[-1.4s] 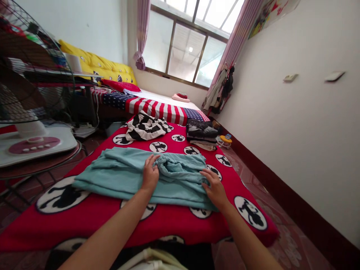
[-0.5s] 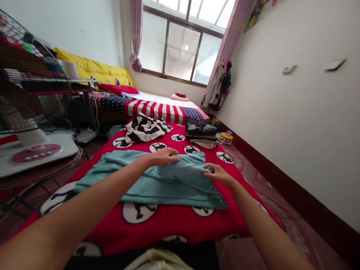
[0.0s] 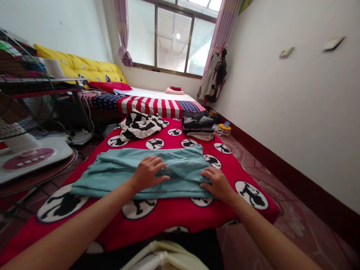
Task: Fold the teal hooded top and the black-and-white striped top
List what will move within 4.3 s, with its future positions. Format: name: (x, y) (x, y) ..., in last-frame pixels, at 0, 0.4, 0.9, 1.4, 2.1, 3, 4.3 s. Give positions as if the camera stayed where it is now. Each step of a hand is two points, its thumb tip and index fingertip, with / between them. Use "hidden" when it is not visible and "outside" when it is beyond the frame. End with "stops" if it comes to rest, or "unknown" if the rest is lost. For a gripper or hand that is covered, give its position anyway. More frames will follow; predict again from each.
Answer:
teal hooded top: (153, 174) (150, 175) (152, 175) (153, 175) (148, 175) (163, 175) (191, 172)
left hand: (168, 175)/(166, 169) (154, 173)/(157, 177) (173, 165)/(179, 165) (170, 161)/(165, 152) (172, 167)/(174, 159) (83, 167)/(89, 164) (190, 171)/(189, 158)
right hand: (202, 182)/(201, 178) (211, 184)/(207, 186) (204, 147)/(200, 144) (204, 152)/(202, 153) (184, 150)/(184, 145) (112, 198)/(115, 170) (199, 172)/(196, 168)

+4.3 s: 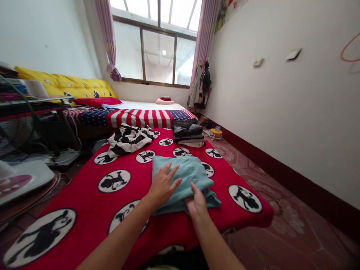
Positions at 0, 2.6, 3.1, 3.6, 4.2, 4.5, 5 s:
teal hooded top: (181, 182) hidden hidden (188, 123) stops
black-and-white striped top: (130, 140) (130, 140) (130, 140) (130, 140) (134, 136) (145, 161) (144, 161)
left hand: (181, 181)/(179, 167) (152, 173)/(155, 174) unknown

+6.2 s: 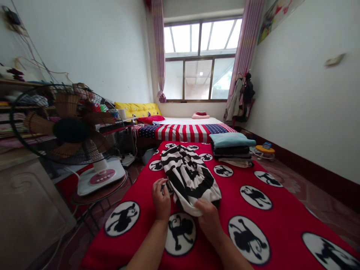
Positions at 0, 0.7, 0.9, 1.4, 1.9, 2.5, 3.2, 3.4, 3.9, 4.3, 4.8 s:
black-and-white striped top: (188, 176) (219, 197) (209, 198) (206, 205) (207, 201) (191, 200) (194, 206) (189, 180) (187, 175) (189, 168) (191, 168)
left hand: (165, 185)/(167, 180) (179, 190)/(185, 190) (167, 214)/(163, 218) (188, 186)/(192, 176) (181, 186)/(182, 183) (162, 192)/(158, 193) (168, 194)/(170, 187) (166, 148)/(164, 141) (164, 184)/(170, 177) (164, 188)/(169, 176) (162, 187)/(167, 185)
right hand: (202, 212)/(195, 212) (298, 236)/(298, 217) (271, 224)/(267, 212) (242, 228)/(243, 220) (226, 246)/(221, 238) (231, 193)/(239, 184) (224, 201)/(227, 201) (220, 147)/(223, 143) (174, 247)/(169, 213) unknown

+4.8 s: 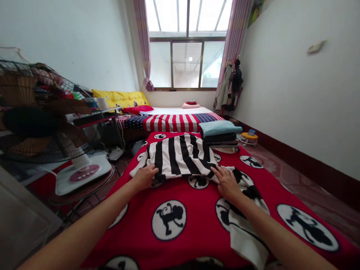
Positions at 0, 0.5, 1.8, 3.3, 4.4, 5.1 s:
black-and-white striped top: (180, 157) (178, 184) (185, 186) (178, 177) (180, 175) (178, 173)
left hand: (151, 179)/(156, 176) (125, 210)/(134, 215) (185, 200)/(187, 186) (151, 144)/(150, 143) (182, 161)/(182, 157) (176, 157)/(175, 150)
right hand: (222, 183)/(211, 170) (237, 215)/(231, 220) (238, 188)/(240, 186) (213, 157)/(213, 158) (198, 150)/(203, 142) (184, 152)/(187, 143)

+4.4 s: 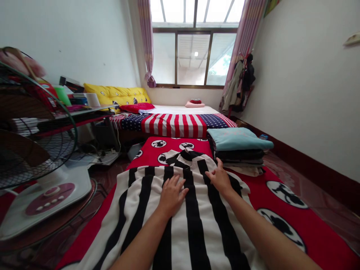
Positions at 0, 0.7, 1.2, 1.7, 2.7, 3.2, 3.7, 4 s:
black-and-white striped top: (183, 210) (180, 207) (178, 221) (181, 234) (179, 245) (172, 251) (182, 226) (182, 252)
left hand: (186, 188)/(186, 180) (179, 182)/(177, 170) (181, 188)/(177, 175) (172, 214)/(167, 197) (166, 247)/(167, 221) outside/(85, 266) (106, 230)/(108, 216) (82, 254)/(90, 239)
right hand: (208, 171)/(216, 160) (189, 173)/(194, 160) (185, 184)/(188, 174) (194, 212)/(199, 195) outside (303, 266)/(301, 255) unknown

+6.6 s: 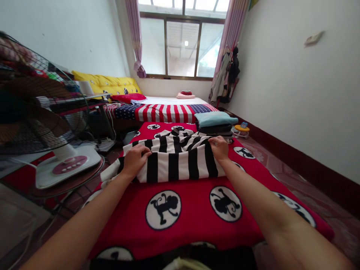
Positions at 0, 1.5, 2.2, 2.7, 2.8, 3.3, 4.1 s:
black-and-white striped top: (172, 157) (177, 172) (178, 171) (182, 170) (181, 169) (175, 168) (169, 170)
left hand: (151, 153)/(151, 154) (114, 183)/(119, 182) (124, 180)/(130, 180) (137, 153)/(136, 150) (134, 150)/(135, 147) (141, 182)/(137, 181) (186, 174)/(186, 174)
right hand: (212, 144)/(208, 142) (233, 185)/(226, 184) (173, 200)/(171, 199) (171, 205)/(169, 199) (172, 205)/(169, 199) (171, 203)/(170, 198) (204, 155)/(201, 153)

